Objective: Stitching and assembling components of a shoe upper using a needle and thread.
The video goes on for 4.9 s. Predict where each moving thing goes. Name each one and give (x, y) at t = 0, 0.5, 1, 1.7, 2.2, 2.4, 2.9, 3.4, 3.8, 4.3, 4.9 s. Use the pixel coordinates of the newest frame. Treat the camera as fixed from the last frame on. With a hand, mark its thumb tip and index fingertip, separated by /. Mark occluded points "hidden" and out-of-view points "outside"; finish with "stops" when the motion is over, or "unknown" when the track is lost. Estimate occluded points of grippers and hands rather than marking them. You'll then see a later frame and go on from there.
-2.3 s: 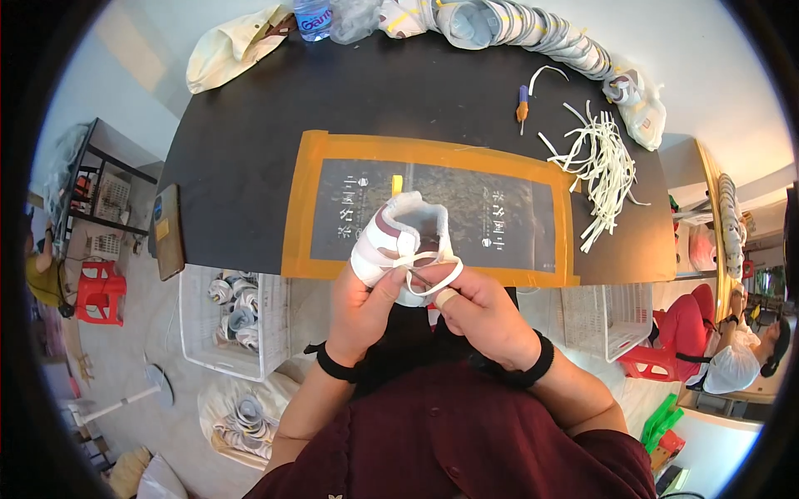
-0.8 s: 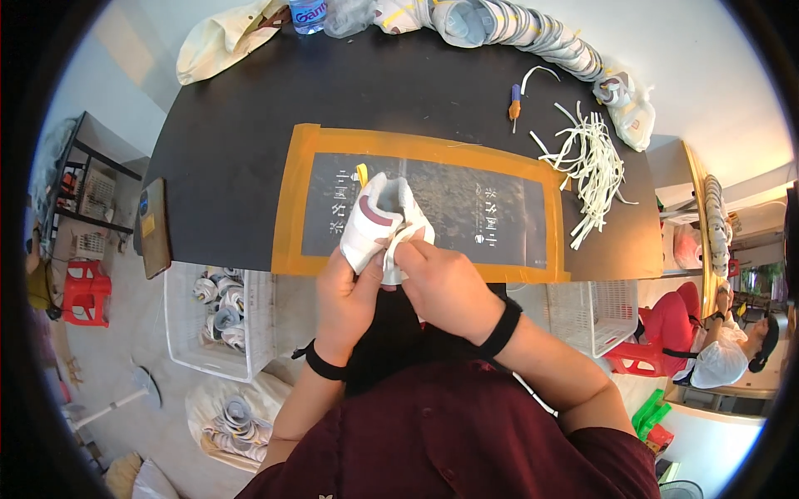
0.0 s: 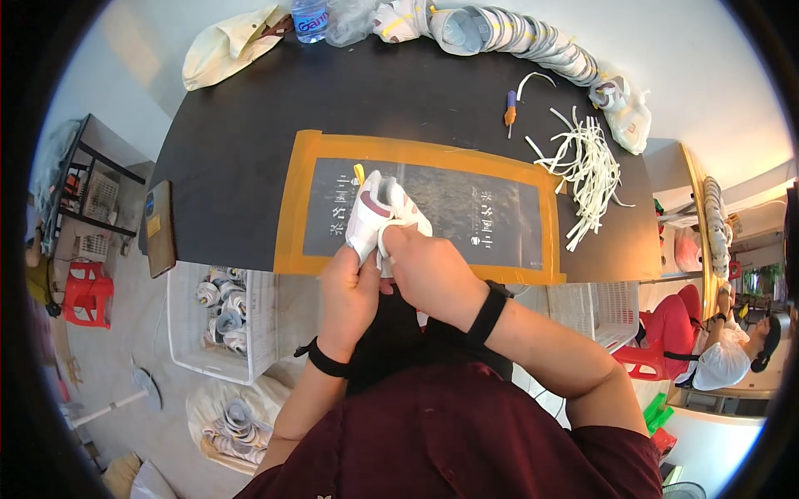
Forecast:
white and mauve shoe upper: (382, 218) (379, 212) (383, 208) (380, 216) (403, 266) (391, 304) (406, 326) (421, 244) (394, 210) (401, 220) (398, 218)
green-handled lacing needle: hidden hidden hidden hidden (471, 236) (461, 260) (430, 328) (542, 221) (416, 235) (444, 240) (442, 240)
white shoelace: (388, 235) (399, 228) (391, 223) (381, 223) (394, 284) (361, 316) (384, 342) (416, 251) (407, 216) (414, 223) (409, 225)
left hand: (376, 250)/(382, 241) (377, 243)/(376, 225) (379, 240)/(378, 213) (368, 235)/(366, 213) (376, 287)/(378, 241) (366, 295)/(366, 249) (419, 296)/(424, 278) (391, 251)/(394, 216) (400, 235)/(396, 204) (407, 240)/(402, 211) (401, 242)/(396, 212)
right hand: (405, 255)/(397, 251) (400, 244)/(392, 236) (395, 252)/(396, 241) (444, 273)/(436, 257) (450, 247)/(445, 235) (448, 294)/(432, 280) (465, 331)/(410, 295) (501, 236)/(492, 204) (421, 251)/(424, 237) (431, 245)/(436, 238) (427, 246)/(426, 240)

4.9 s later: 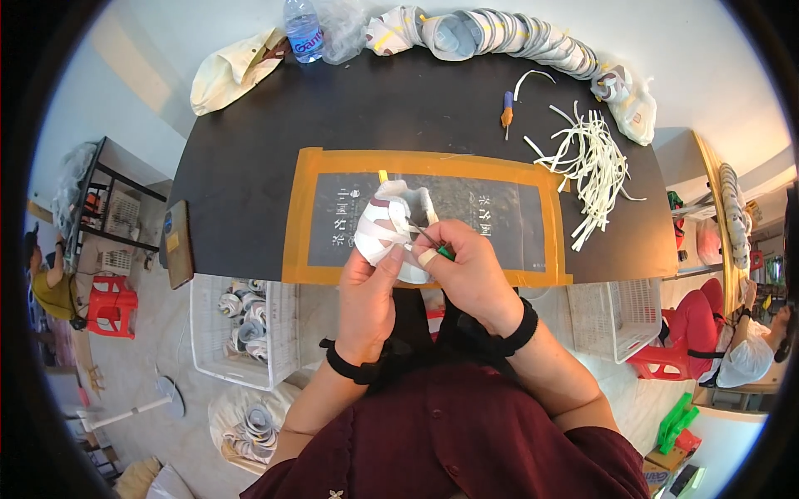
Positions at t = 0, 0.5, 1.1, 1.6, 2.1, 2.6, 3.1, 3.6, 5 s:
white shoelace: (403, 233) (407, 233) (407, 236) (407, 236) (413, 238) (408, 240) (410, 238) (425, 242) (424, 234)
right hand: (422, 253)/(422, 247) (420, 251)/(426, 246) (421, 253)/(426, 245) (419, 253)/(425, 244) (435, 258)/(445, 247) (425, 254)/(430, 248) (427, 253)/(432, 246) (460, 260)/(459, 247) (421, 267)/(421, 258)

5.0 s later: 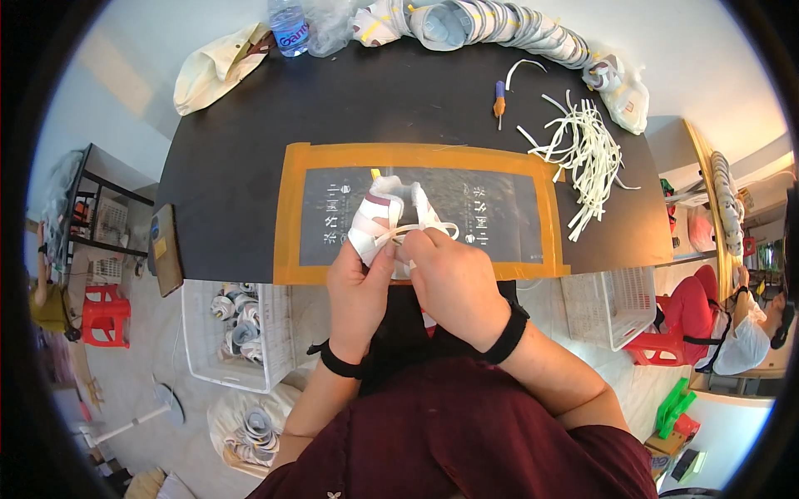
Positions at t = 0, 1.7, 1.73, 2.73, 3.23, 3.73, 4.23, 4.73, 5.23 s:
white shoelace: (418, 230) (394, 230) (393, 228) stops
left hand: (391, 246)/(385, 227) (382, 250)/(385, 227) (381, 249)/(385, 227) (379, 238)/(377, 217) stops
right hand: (417, 265)/(416, 255) (404, 250)/(401, 241) (404, 247)/(401, 237) (409, 245)/(396, 235) (407, 244)/(400, 238) (411, 245)/(397, 235) (410, 254)/(396, 239) (402, 248)/(396, 240) (407, 258)/(405, 247)

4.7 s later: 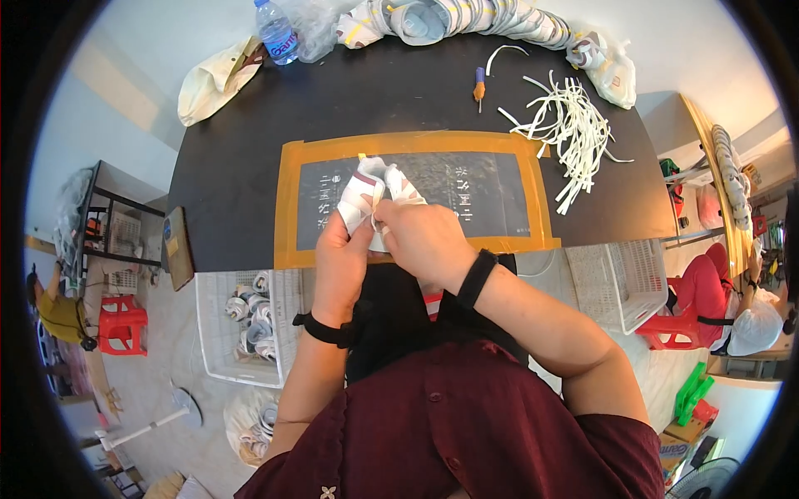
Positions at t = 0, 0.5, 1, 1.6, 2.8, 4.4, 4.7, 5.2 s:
white and mauve shoe upper: (375, 200) (376, 197) (394, 233) (394, 241) (377, 203) stops
green-handled lacing needle: hidden hidden (439, 193) (423, 216) hidden hidden hidden hidden
white shoelace: (376, 210) (378, 205) (401, 244) (409, 245) (401, 209) (389, 207) (385, 207) (381, 210)
left hand: (368, 219)/(370, 202) (368, 219)/(368, 202) (374, 243)/(374, 210) (385, 236)/(379, 211) (373, 218)/(370, 196) (373, 220)/(369, 198) stops
right hand: (390, 228)/(385, 221) (394, 236)/(393, 227) (413, 200)/(411, 196) (407, 236)/(402, 234) (414, 244)/(414, 236) (404, 229)/(399, 225) stops

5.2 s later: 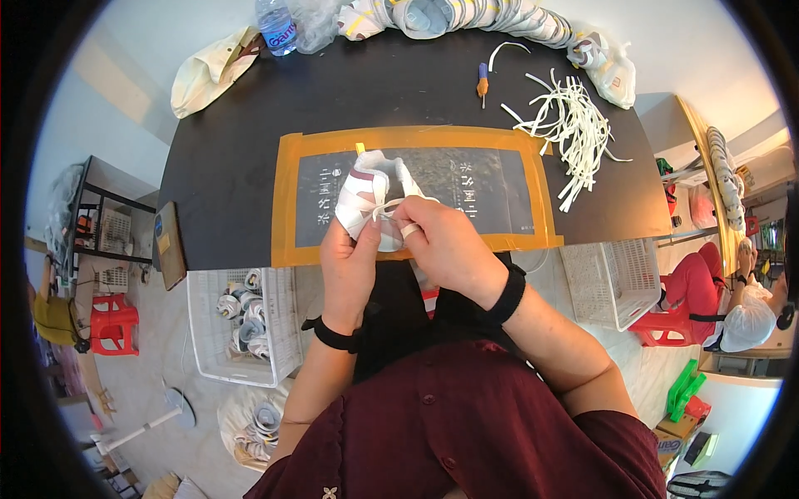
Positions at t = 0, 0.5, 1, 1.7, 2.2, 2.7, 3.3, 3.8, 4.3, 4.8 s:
white and mauve shoe upper: (377, 200) (383, 197) (382, 191) (399, 236) (398, 239) (393, 244) (393, 246) (387, 247) stops
green-handled lacing needle: hidden hidden hidden (437, 210) (427, 215) (416, 207) (416, 210) (425, 216) (402, 223) (429, 211)
white shoelace: (385, 206) (386, 214) (388, 209) (413, 251) (409, 250) (402, 249) (402, 249) (393, 248) stops
left hand: (375, 221)/(369, 193) (374, 228)/(373, 199) (379, 224)/(378, 208) (387, 244)/(388, 214) (388, 235)/(382, 211) (378, 244)/(376, 217) (380, 247)/(376, 221) (374, 247)/(368, 219) (378, 250)/(376, 223) (369, 244)/(368, 218)
right hand: (408, 227)/(404, 224) (398, 222)/(396, 223) (392, 213)/(391, 217) (425, 224)/(418, 216) (412, 235)/(405, 228) (418, 223)/(418, 214) (417, 217)/(413, 214) (412, 226)/(404, 218) (399, 239)/(396, 227) (418, 235)/(421, 229)

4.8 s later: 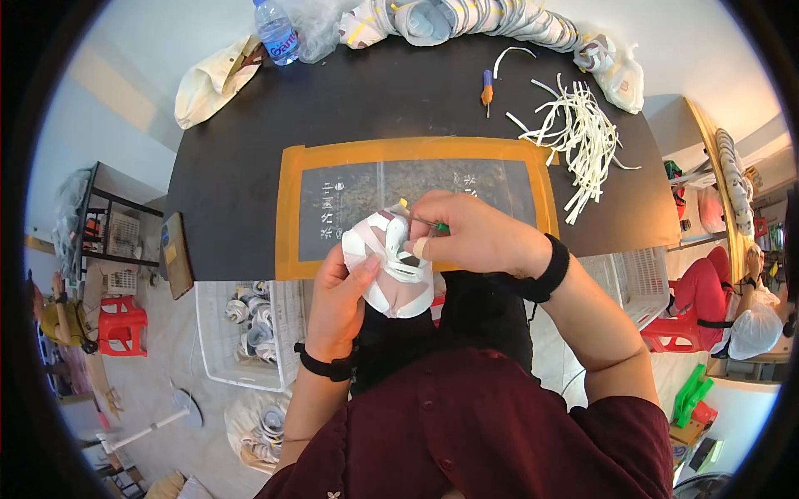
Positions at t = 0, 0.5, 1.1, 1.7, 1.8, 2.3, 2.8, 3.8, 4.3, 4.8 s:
white and mauve shoe upper: (388, 262) (389, 256) (390, 258) (384, 261) (382, 261) (384, 255) (414, 205) (398, 222) stops
green-handled lacing needle: (432, 226) (419, 237) (411, 236) (428, 221) (446, 224) (446, 259) (458, 229) (451, 237) (448, 243) (453, 248)
white shoelace: (397, 263) (398, 260) (396, 262) (393, 262) (392, 262) (403, 259) (433, 197) (420, 214) stops
left hand: (372, 258)/(371, 232) (373, 255)/(374, 228) (378, 259)/(377, 234) (367, 256)/(367, 229) (362, 256)/(364, 230) (367, 219)/(384, 205) (390, 259)/(388, 245) (392, 257)/(393, 235) (412, 260)/(405, 234) (408, 259)/(404, 239)
right hand: (420, 250)/(423, 243) (408, 258)/(401, 246) (401, 258)/(392, 249) (416, 246)/(418, 237) (431, 247)/(434, 240) (435, 269)/(418, 255) (433, 239)/(437, 230) (424, 241)/(415, 235) (413, 246)/(412, 240) (423, 246)/(425, 242)

